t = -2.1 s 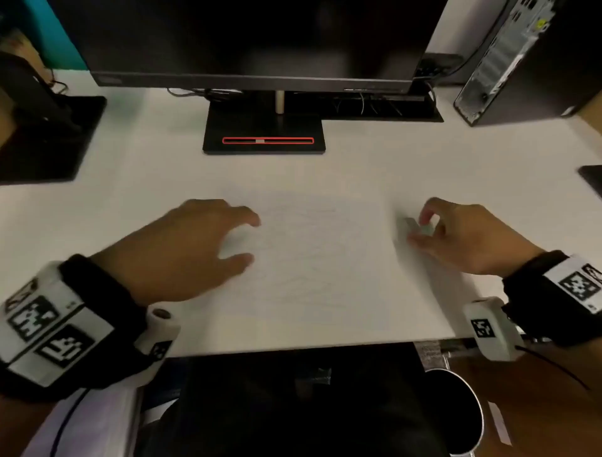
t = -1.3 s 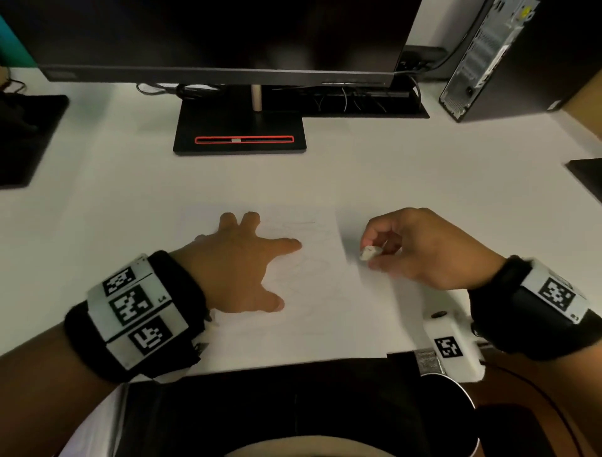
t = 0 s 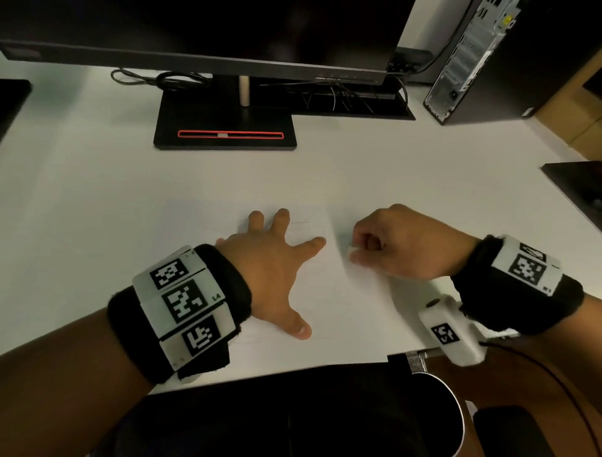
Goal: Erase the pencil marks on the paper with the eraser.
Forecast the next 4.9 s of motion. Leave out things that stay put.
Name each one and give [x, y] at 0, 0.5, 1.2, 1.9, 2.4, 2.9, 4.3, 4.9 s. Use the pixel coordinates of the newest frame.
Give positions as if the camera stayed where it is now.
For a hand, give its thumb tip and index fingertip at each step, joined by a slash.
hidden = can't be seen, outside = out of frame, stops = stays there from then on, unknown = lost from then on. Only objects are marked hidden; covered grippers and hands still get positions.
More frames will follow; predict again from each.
small white eraser: [353, 252] [337, 284] [341, 269] [336, 295] [355, 285] [353, 299] [329, 300] [326, 296]
right hand: [350, 253]/[367, 257] [337, 284]/[364, 289] [337, 271]/[375, 275] [331, 298]/[370, 303] [349, 288]/[390, 295] [349, 302]/[388, 309] [325, 300]/[362, 310] [321, 295]/[359, 302]

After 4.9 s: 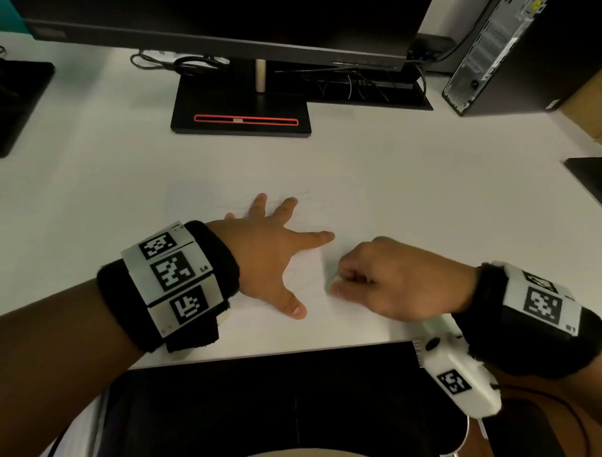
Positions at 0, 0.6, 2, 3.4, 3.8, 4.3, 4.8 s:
small white eraser: [336, 281] [330, 268] hidden hidden hidden hidden hidden
left hand: [305, 318]/[331, 231] [304, 317]/[330, 230] [300, 318]/[291, 206] stops
right hand: [332, 279]/[369, 288] [327, 266]/[363, 277] [332, 216]/[364, 224] [332, 213]/[366, 217] [336, 197]/[367, 204] [321, 201]/[353, 207] [317, 195]/[347, 202]

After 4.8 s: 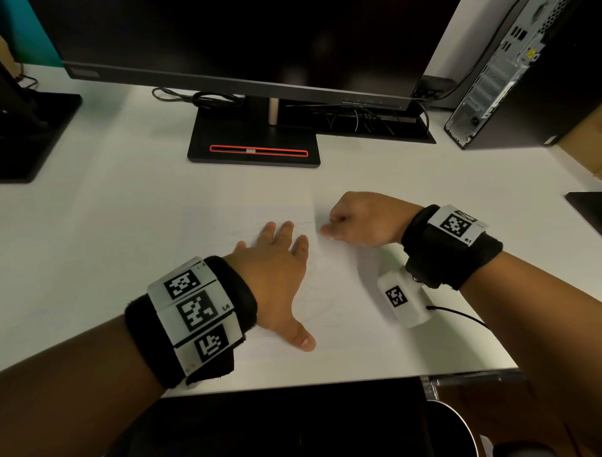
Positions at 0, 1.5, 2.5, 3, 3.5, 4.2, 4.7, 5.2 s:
left hand: [310, 348]/[301, 236] [308, 366]/[308, 249] [295, 330]/[289, 249] stops
right hand: [326, 224]/[356, 232] [352, 234]/[385, 242] [324, 244]/[356, 250] [323, 231]/[353, 239] [316, 229]/[348, 238] [319, 255]/[352, 259] [324, 264]/[357, 268] [328, 271]/[363, 275]

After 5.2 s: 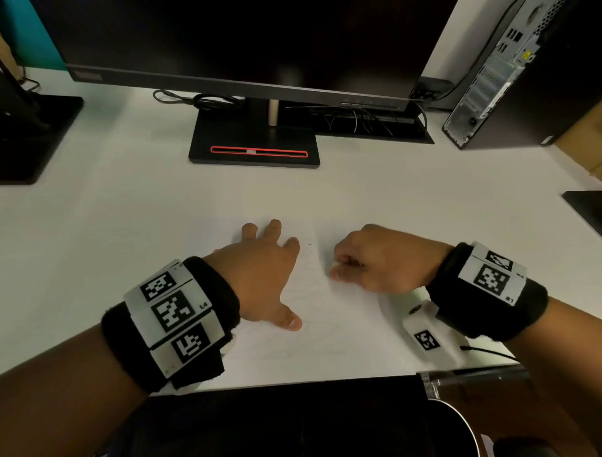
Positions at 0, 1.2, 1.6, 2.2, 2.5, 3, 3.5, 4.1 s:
small white eraser: hidden [335, 310] [351, 297] [351, 303] [348, 308] [325, 320] [343, 306] [340, 322]
left hand: [296, 327]/[289, 246] [298, 326]/[292, 240] [302, 326]/[318, 243] [292, 358]/[324, 261] stops
right hand: [329, 269]/[363, 273] [334, 308]/[370, 311] [346, 299]/[382, 305] [345, 304]/[380, 309] [342, 311]/[376, 315] [324, 316]/[355, 325] [337, 308]/[369, 315] [337, 321]/[371, 326]

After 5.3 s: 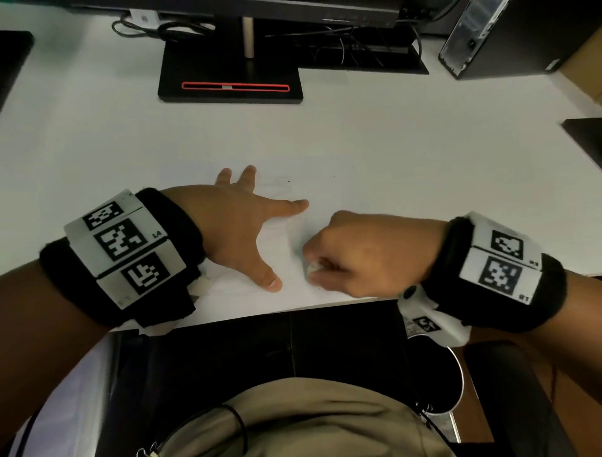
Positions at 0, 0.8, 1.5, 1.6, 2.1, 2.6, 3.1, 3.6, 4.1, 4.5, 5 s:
small white eraser: [313, 269] [336, 222] [427, 192] [428, 186] [357, 198] [346, 178] [346, 154] [415, 110] [345, 237] [324, 256] [330, 236]
left hand: [281, 290]/[306, 197] [286, 286]/[302, 182] [269, 298]/[291, 179] [269, 295]/[290, 178] [274, 302]/[281, 174] [281, 307]/[267, 174] [285, 307]/[268, 175] [282, 309]/[284, 180] [280, 283]/[289, 180] [288, 289]/[308, 197] [284, 291]/[305, 196]
right hand: [313, 268]/[338, 271] [326, 222]/[336, 244] [419, 189]/[419, 197] [423, 183]/[422, 194] [355, 193]/[343, 200] [343, 173]/[340, 192] [347, 151]/[344, 167] [413, 107]/[410, 122] [344, 244]/[344, 246] [327, 261]/[319, 265] [327, 245]/[333, 245]

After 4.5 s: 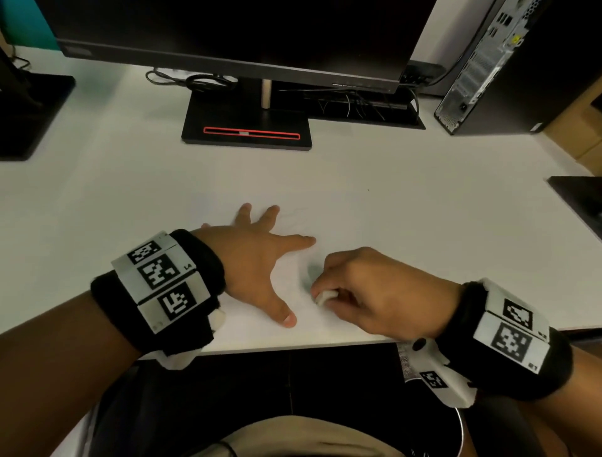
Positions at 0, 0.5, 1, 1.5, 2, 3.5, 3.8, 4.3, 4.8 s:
small white eraser: [326, 297] [332, 278] [332, 290] [321, 298] [325, 272] [318, 263] [314, 264] [321, 247] [328, 242]
left hand: [291, 328]/[313, 238] [286, 329]/[310, 237] [286, 329]/[309, 238] [285, 330]/[311, 238] [286, 331]/[310, 241] [282, 339]/[292, 226] [282, 339]/[290, 227] [281, 341]/[291, 229] [280, 343]/[291, 230]
right hand: [329, 302]/[321, 306] [329, 286]/[335, 287] [327, 296]/[333, 298] [318, 304]/[326, 305] [321, 281]/[330, 282] [317, 269]/[323, 271] [312, 269]/[318, 271] [320, 253]/[324, 256] [326, 246]/[329, 248]

